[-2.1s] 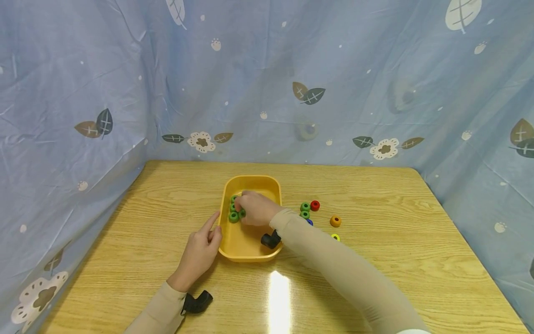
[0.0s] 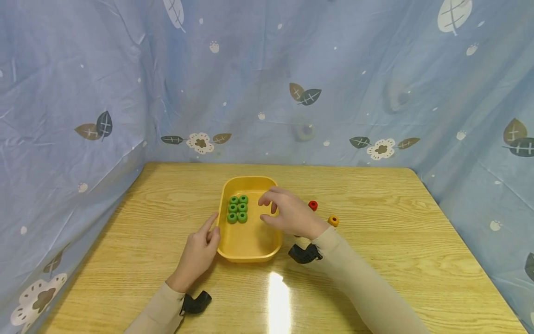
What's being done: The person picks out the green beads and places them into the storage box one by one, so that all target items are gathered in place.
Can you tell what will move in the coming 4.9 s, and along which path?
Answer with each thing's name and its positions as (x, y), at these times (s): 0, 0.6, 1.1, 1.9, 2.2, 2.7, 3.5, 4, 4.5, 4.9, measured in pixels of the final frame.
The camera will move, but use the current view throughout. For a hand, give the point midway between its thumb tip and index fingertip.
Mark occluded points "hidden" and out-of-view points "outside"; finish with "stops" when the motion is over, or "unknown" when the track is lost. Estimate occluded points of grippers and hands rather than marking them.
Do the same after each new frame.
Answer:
right hand: (261, 215) (278, 216) (294, 212) (301, 214) (300, 215) (298, 217) (298, 219) (299, 216) (298, 213) (294, 213)

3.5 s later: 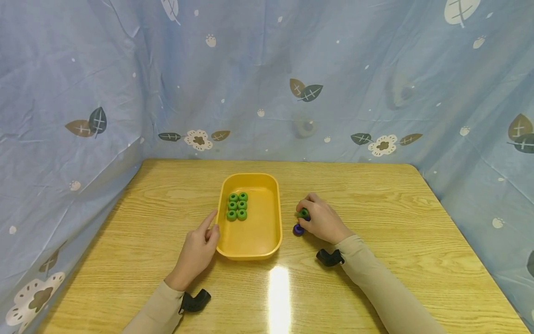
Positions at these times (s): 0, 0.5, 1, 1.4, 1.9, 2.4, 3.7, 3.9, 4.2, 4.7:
green bead: (304, 213) (304, 212) (302, 210) (296, 209) (289, 207) (269, 207) (233, 217) (231, 220) stops
right hand: (299, 218) (300, 215) (299, 212) (295, 212) (289, 210) (268, 210) (230, 221) (229, 225) stops

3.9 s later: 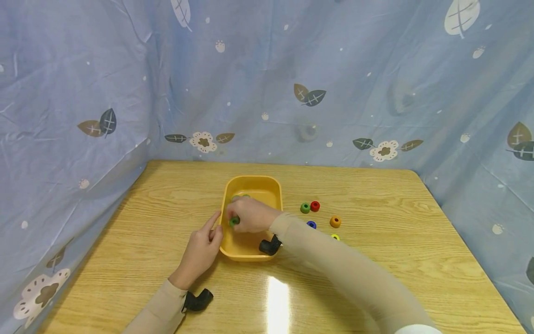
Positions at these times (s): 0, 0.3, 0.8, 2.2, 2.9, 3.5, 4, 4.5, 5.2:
right hand: (232, 226) (231, 228) (231, 228) (242, 208) (280, 198) (297, 198) (302, 204) (303, 207) (304, 212)

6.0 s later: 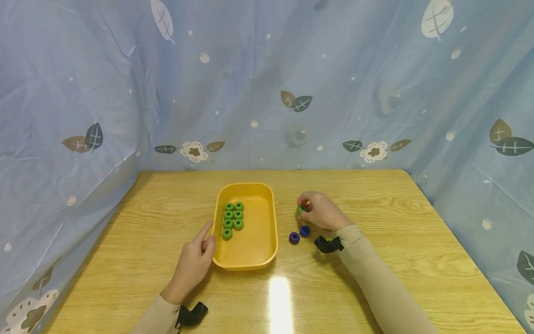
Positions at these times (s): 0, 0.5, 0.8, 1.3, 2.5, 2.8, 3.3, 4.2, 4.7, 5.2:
green bead: (301, 209) (294, 206) (287, 208) (269, 211) (239, 222) (236, 225) (235, 229) stops
right hand: (300, 211) (293, 209) (286, 211) (268, 214) (235, 227) (234, 231) (235, 234) (235, 228) (249, 208) unknown

